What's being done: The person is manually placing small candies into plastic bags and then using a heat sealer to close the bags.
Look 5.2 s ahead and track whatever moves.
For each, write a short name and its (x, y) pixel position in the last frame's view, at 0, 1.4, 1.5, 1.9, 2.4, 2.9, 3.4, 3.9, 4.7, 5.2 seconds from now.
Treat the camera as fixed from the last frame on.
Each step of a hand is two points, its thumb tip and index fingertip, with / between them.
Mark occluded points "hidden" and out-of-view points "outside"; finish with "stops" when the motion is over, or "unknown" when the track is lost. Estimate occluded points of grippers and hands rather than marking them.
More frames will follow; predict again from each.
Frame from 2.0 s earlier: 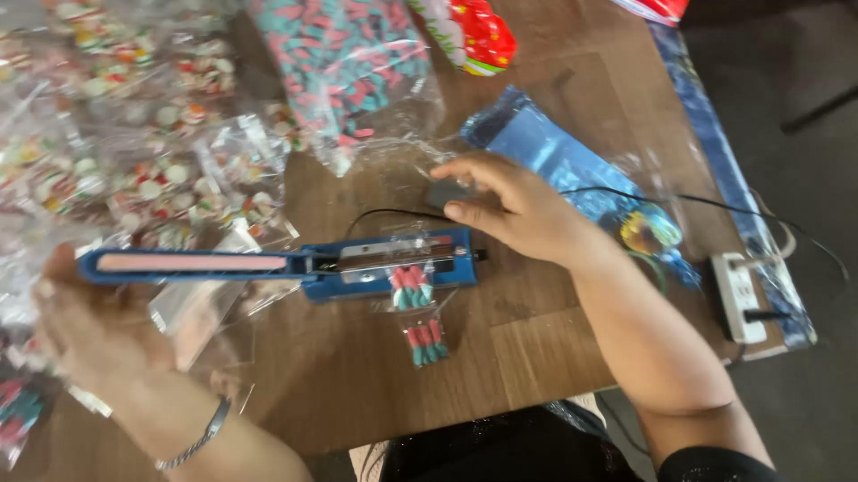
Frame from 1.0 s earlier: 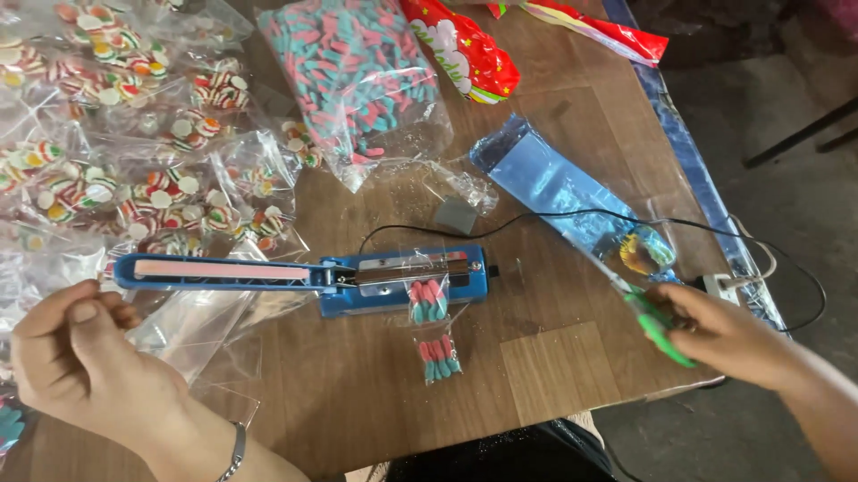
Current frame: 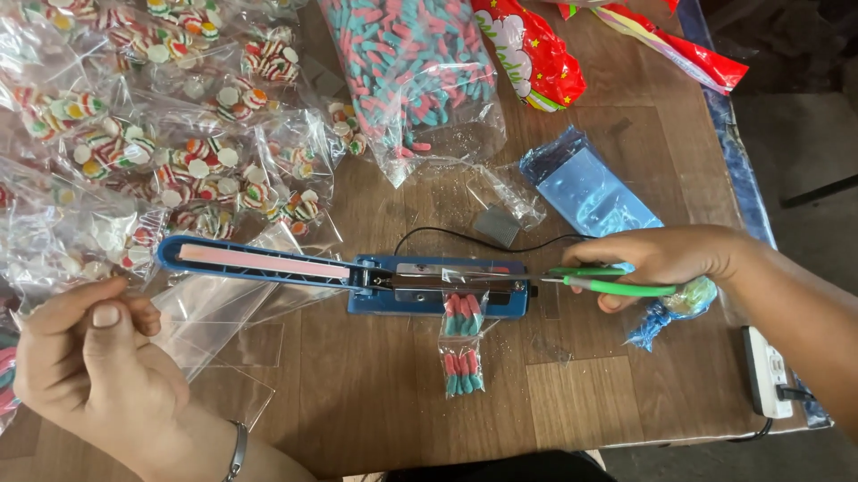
green-handled scissors: (570, 278) (525, 272) (525, 271) (524, 269) (522, 270) (586, 230) (589, 360) (539, 348) (521, 340) (521, 340)
left hand: (106, 301)/(115, 289) (128, 302)/(135, 289) (131, 302)/(136, 290) (135, 302)/(146, 288) (136, 303)/(148, 290) (107, 313)/(127, 294) (402, 399)/(397, 345) (441, 353)/(436, 338) (439, 355)/(440, 352) (439, 355)/(439, 357)
right hand: (595, 310)/(582, 294) (548, 295)/(548, 294) (547, 295)/(549, 295) (547, 294)/(546, 294) (543, 291)/(542, 294) (592, 269)/(592, 257) (596, 405)/(635, 386) (567, 388)/(566, 346) (549, 372)/(551, 344) (550, 369)/(549, 346)

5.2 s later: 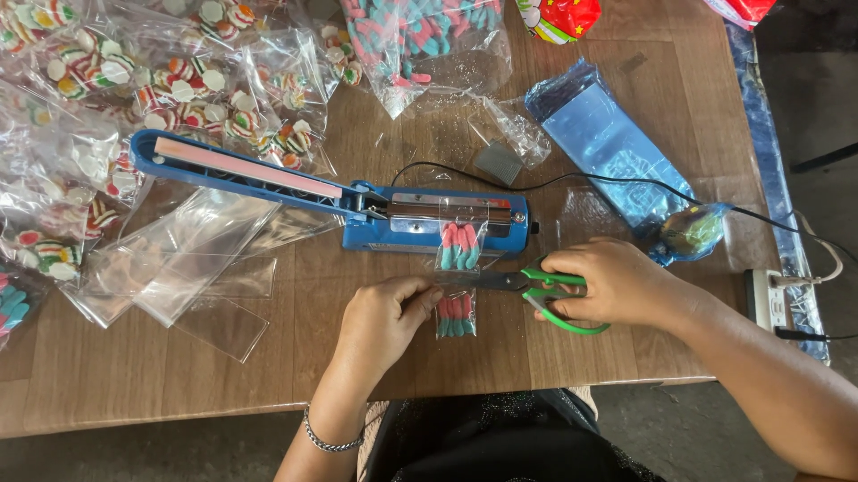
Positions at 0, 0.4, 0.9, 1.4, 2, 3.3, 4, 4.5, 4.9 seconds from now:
green-handled scissors: (523, 283) (523, 281) (521, 280) (519, 279) (514, 276) (633, 269) (643, 278) (637, 284) (615, 273)
small packet of pink and blue gummies: (454, 315) (455, 314) (456, 314) (454, 315) (455, 316) (440, 281) (462, 252) (416, 365) (14, 392)
small packet of pink and blue gummies: (459, 245) (459, 245) (459, 245) (459, 245) (459, 245) (459, 245) (466, 244) (417, 343) (52, 348)
left hand: (439, 294)/(439, 297) (439, 294)/(439, 299) (438, 292)/(440, 298) (438, 293)/(438, 300) (437, 293)/(439, 300) (416, 232)/(411, 219) (455, 217)/(458, 160) (400, 338)/(405, 298) outside
right hand: (551, 312)/(550, 290) (551, 307)/(548, 281) (545, 314)/(542, 286) (541, 315)/(540, 286) (540, 305)/(535, 280) (621, 306)/(596, 277) (630, 316)/(606, 292) (633, 317)/(602, 291) (605, 303)/(588, 281)

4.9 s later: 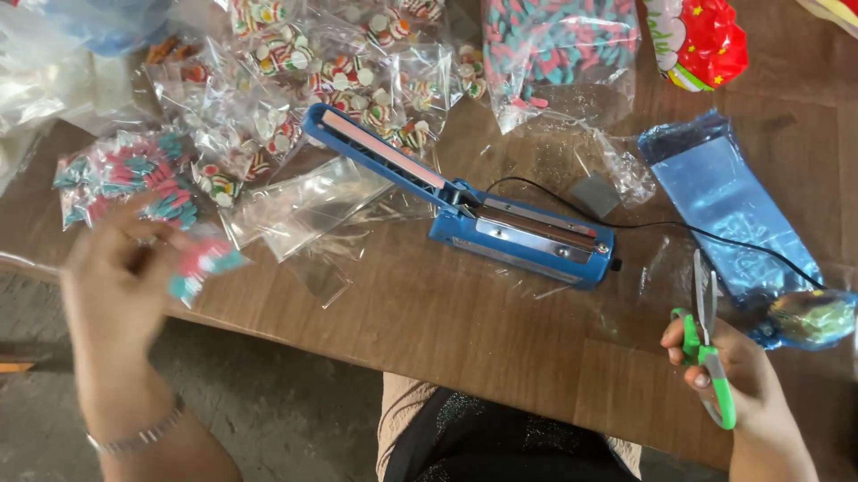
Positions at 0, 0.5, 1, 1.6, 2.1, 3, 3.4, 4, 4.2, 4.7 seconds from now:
green-handled scissors: (705, 341) (701, 337) (703, 369) (714, 317) (709, 301) (837, 314) stops
small packet of pink and blue gummies: (192, 274) (156, 202) hidden hidden hidden hidden hidden hidden hidden hidden
small packet of pink and blue gummies: (214, 254) (167, 183) hidden hidden hidden hidden hidden hidden hidden hidden
small empty clear plastic bag: (319, 272) (319, 272) (335, 284) (370, 291) (413, 215) (657, 130) (639, 149) (605, 162) (615, 149) (546, 39)
left hand: (185, 229)/(162, 206) (171, 185)/(153, 164) (354, 246)/(353, 215) (336, 228)/(321, 240) (427, 251)/(405, 240) (619, 134)/(614, 129) (612, 122)/(603, 128) (609, 130)/(606, 124) (601, 121)/(595, 130) (497, 56)/(491, 86)
right hand: (685, 371)/(672, 343) (689, 373)/(684, 341) (724, 418)/(748, 384) (694, 356)/(736, 336) (696, 348)/(730, 324) (634, 175)/(628, 135) (641, 124)/(628, 106) (602, 139)/(588, 141) (610, 148)/(601, 124) (560, 192)/(556, 172)

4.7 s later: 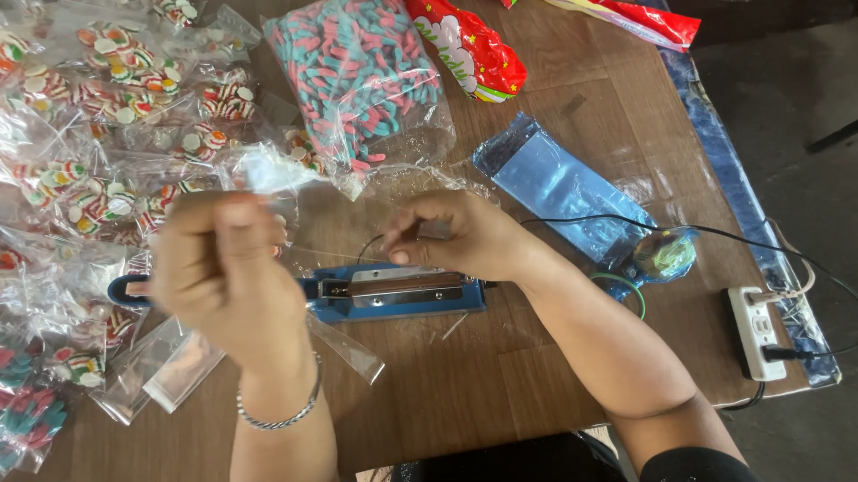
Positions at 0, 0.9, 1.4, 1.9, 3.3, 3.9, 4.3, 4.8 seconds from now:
small empty clear plastic bag: (275, 171) (424, 165) (447, 213) (461, 202) (506, 185) (513, 171) (515, 187) (516, 185)
left hand: (235, 203)/(256, 217) (224, 213)/(161, 161) (423, 231)/(434, 225) (391, 197)/(386, 179) (376, 138)/(388, 119) (372, 143)/(380, 135) (405, 159)/(419, 157) (370, 141)/(397, 117)
right hand: (392, 258)/(384, 239) (445, 173)/(464, 172) (431, 236)/(450, 232) (419, 208)/(426, 200) (482, 143)/(503, 137) (490, 138)/(511, 134) (492, 140)/(515, 134) (495, 137)/(527, 141)

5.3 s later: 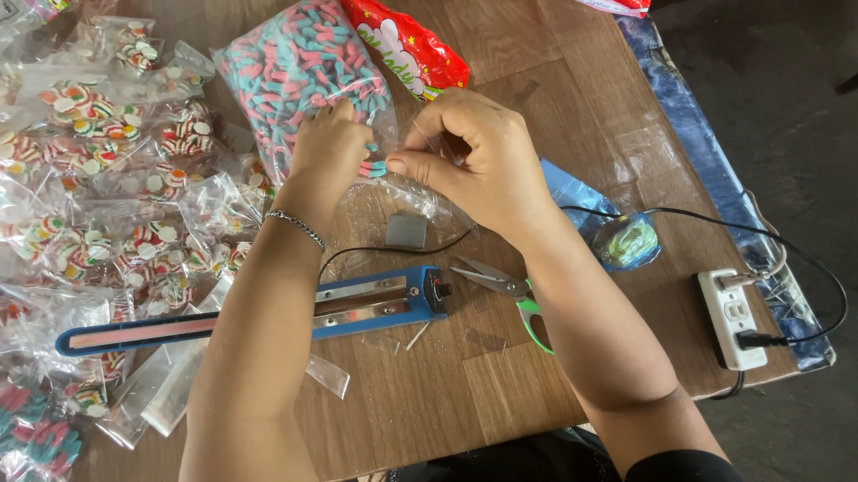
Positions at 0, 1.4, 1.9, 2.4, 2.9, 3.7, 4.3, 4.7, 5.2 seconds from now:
small empty clear plastic bag: (417, 201) (411, 219) (416, 220) (418, 218) (418, 211) (419, 210) stops
left hand: (353, 152)/(364, 150) (369, 179)/(369, 158) (311, 177)/(317, 170) (334, 147)/(330, 150) (373, 154)/(369, 151) (367, 146)/(365, 147) (359, 159)/(365, 163) (344, 179)/(354, 169) (352, 162)/(355, 156)

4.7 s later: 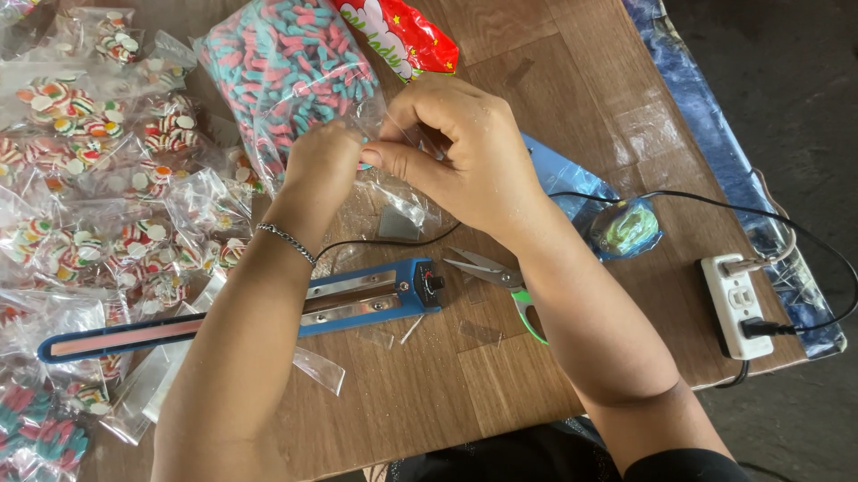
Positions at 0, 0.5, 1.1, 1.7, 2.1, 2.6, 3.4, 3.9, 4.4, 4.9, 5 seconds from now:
small empty clear plastic bag: (405, 206) (405, 206) (407, 210) (406, 213) (398, 214) (345, 232) (375, 219) (372, 218) (362, 216) (371, 214) (374, 212)
bunch of pink and blue gummies: (363, 162) (362, 155) (364, 152) (365, 149) (287, 135) outside (179, 361) (180, 331) (214, 304) (171, 332) (150, 342)
left hand: (336, 170)/(346, 159) (343, 151)/(346, 145) (360, 171)/(355, 159) (376, 172)/(359, 151) (325, 144)/(309, 119) (255, 279)/(231, 273) (331, 303)/(327, 286) (320, 292)/(321, 268) (317, 268)/(332, 249) (321, 276)/(311, 256) (314, 275)/(307, 256)
right hand: (361, 149)/(395, 149) (363, 148)/(396, 147) (362, 150)/(397, 148) (355, 167)/(387, 163) (354, 191)/(374, 180) (354, 254)/(360, 241) (384, 259)/(397, 264) (390, 255)/(395, 251) (379, 253)/(378, 251) (378, 274)/(375, 273) (379, 270)/(378, 267)

